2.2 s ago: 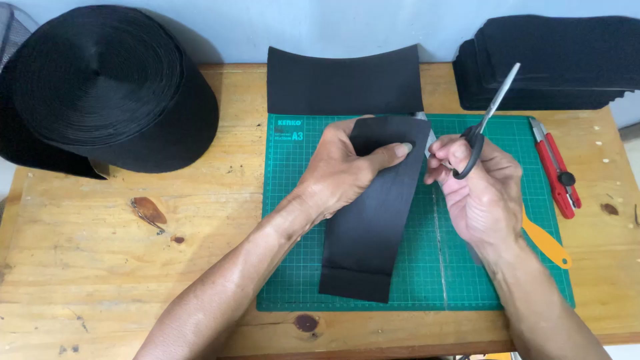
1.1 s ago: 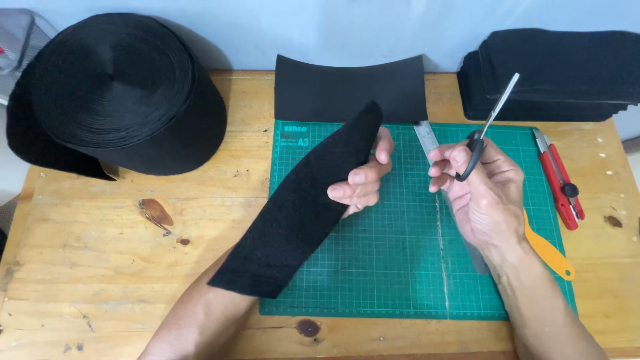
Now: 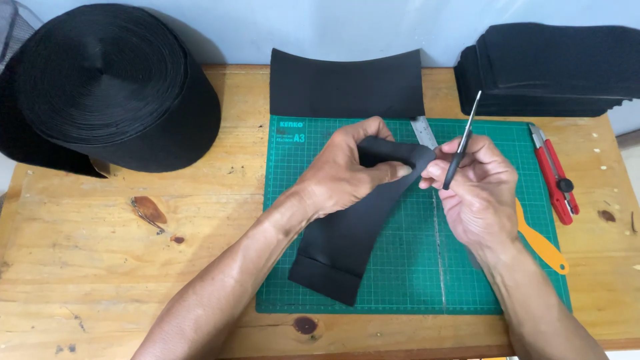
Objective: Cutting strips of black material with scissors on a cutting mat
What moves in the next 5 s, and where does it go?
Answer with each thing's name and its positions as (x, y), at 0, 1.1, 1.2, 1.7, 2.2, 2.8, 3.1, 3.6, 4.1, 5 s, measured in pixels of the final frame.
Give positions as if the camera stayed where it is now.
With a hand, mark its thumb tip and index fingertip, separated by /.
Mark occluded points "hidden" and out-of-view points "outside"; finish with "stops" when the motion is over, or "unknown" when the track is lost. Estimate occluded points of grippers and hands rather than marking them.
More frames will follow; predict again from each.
black material strip with seam: (355, 224) (362, 207) (362, 207) (358, 205) (355, 207) (353, 207) (354, 209) (350, 208) (342, 206) (316, 200)
black-handled scissors: (463, 142) (422, 165) (423, 164) (419, 165) (415, 167) (413, 166) (416, 167) (415, 172) (411, 171) (426, 155)
left hand: (406, 167)/(386, 159) (406, 128)/(383, 146) (408, 135)/(400, 123) (403, 135)/(373, 125) (407, 142)/(380, 131) (404, 140)/(376, 130) (408, 141)/(379, 132) (405, 142)/(380, 131) (400, 140)/(372, 130) (378, 132)/(364, 127)
right hand: (430, 166)/(446, 149) (419, 193)/(403, 200) (417, 187)/(406, 199) (418, 193)/(404, 206) (413, 194)/(401, 201) (407, 196)/(401, 206) (407, 199)/(401, 204) (413, 200)/(399, 208) (411, 191)/(407, 213) (402, 176)/(442, 162)

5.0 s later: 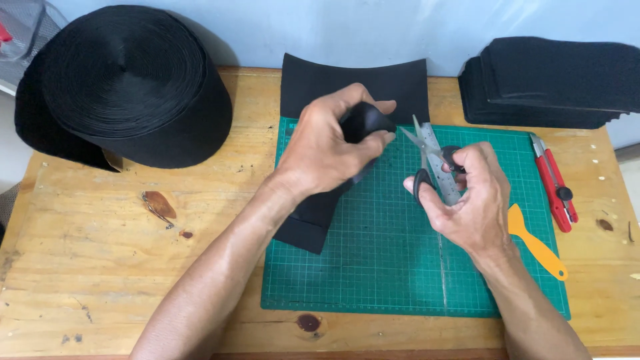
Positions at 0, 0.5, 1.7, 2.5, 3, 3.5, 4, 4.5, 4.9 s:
black material strip with seam: (328, 198) (351, 219) (365, 202) (366, 208) (366, 207) (363, 208) (359, 207) (352, 208) (348, 206)
black-handled scissors: (433, 160) (453, 155) (427, 171) (424, 174) (423, 172) (424, 177) (422, 178) stops
left hand: (390, 135)/(377, 130) (413, 182)/(395, 171) (416, 138)/(394, 127) (417, 146)/(390, 137) (417, 144)/(390, 135) (418, 148)/(392, 140) (416, 150)/(391, 138) (412, 151)/(390, 138) (410, 154)/(390, 137)
right hand: (409, 179)/(448, 167) (422, 182)/(458, 158) (424, 196)/(407, 205) (420, 201)/(408, 205) (413, 199)/(409, 211) (414, 205)/(405, 207) (412, 209)/(404, 213) stops

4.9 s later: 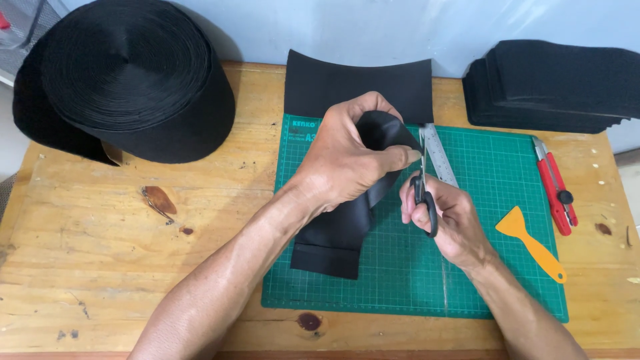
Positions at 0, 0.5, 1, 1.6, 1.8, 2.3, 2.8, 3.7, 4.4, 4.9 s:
black material strip with seam: (353, 206) (346, 205) (336, 203) (352, 192) (375, 194) (391, 204) (388, 205) (386, 206) (379, 206) (375, 208)
black-handled scissors: (423, 181) (422, 184) (417, 186) (450, 167) (447, 169) (434, 174) stops
left hand: (417, 155)/(397, 137) (413, 155)/(394, 138) (400, 157)/(386, 138) (411, 138)/(381, 120) (420, 134)/(396, 118) (431, 140)/(403, 131) (429, 141)/(400, 135) (428, 143)/(402, 135) stops
right hand: (415, 212)/(408, 217) (416, 209)/(411, 222) (410, 203)/(415, 219) (441, 195)/(426, 204) (435, 197)/(418, 200) (422, 199)/(405, 198) (420, 201)/(413, 205) (420, 197)/(415, 206) (411, 193)/(414, 207) (418, 203)/(425, 214)

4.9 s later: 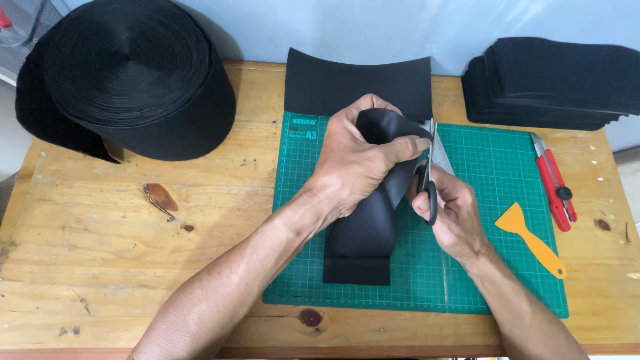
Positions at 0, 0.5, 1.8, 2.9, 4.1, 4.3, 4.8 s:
black material strip with seam: (375, 204) (371, 205) (387, 190) (354, 236) (359, 124) (340, 117) (308, 98)
black-handled scissors: (430, 170) (429, 169) (573, 122) (444, 135) (456, 134) (449, 136) (459, 139)
left hand: (424, 141)/(400, 129) (425, 142)/(400, 129) (420, 124)/(405, 115) (430, 201)/(402, 147) (440, 147)/(418, 136) (445, 136)/(415, 138) (419, 124)/(401, 118)
right hand: (418, 199)/(425, 210) (414, 191)/(416, 207) (557, 136)/(514, 147) (428, 171)/(457, 134) (427, 151)/(452, 136) (423, 153)/(446, 139) (438, 155)/(427, 165)

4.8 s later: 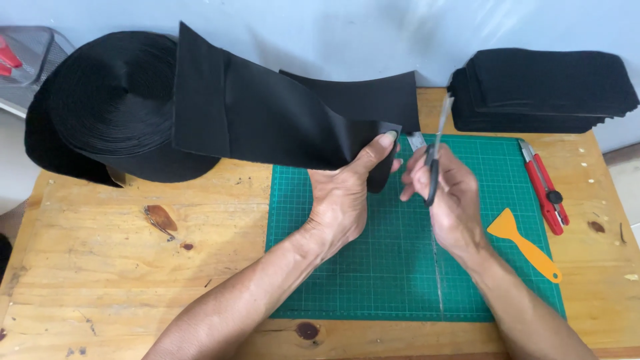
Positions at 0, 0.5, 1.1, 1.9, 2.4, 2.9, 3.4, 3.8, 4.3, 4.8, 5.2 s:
black material strip with seam: (290, 118) (272, 102) (282, 97) (279, 102) (289, 120) (291, 115) (295, 107) (293, 96) (307, 88) (312, 84) (314, 81)
black-handled scissors: (436, 150) (407, 165) (406, 164) (401, 168) (406, 171) (410, 172) (412, 173) (409, 173) (409, 171) (408, 173) (404, 172)
left hand: (397, 138)/(380, 132) (392, 128)/(378, 121) (390, 127)/(377, 124) (398, 128)/(375, 124) (401, 141)/(384, 145) (407, 147)/(392, 155) (414, 145)/(400, 155) (407, 141)/(392, 142) (403, 139)/(384, 135) (394, 148)/(377, 146) (387, 148)/(370, 146)
right hand: (416, 166)/(409, 175) (394, 193)/(398, 205) (392, 190)/(402, 204) (383, 193)/(391, 209) (387, 194)/(386, 209) (391, 193)/(387, 208) (394, 195)/(388, 205) (391, 195)/(386, 207) (396, 196)/(392, 206) (401, 199)/(391, 207) (392, 197)/(394, 211)

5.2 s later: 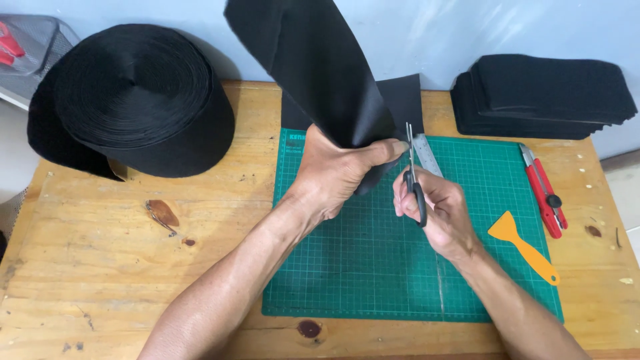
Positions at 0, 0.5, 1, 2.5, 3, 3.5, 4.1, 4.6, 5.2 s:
black material strip with seam: (328, 80) (335, 76) (338, 75) (352, 79) (318, 72) (288, 96) (302, 115) (296, 117) (300, 112)
left hand: (399, 149)/(381, 146) (398, 151)/(381, 147) (391, 149)/(377, 147) (381, 158)/(369, 147) (398, 121)/(373, 123) (405, 123)/(382, 116) (402, 127)/(379, 128) (404, 132)/(380, 138) (410, 135)/(387, 141)
right hand: (401, 198)/(401, 212) (411, 202)/(397, 210) (400, 200)/(397, 211) (397, 204)/(398, 221) (412, 192)/(409, 213) (403, 187)/(396, 206) (382, 192)/(380, 210) (382, 194)/(378, 215) (387, 192)/(386, 213)

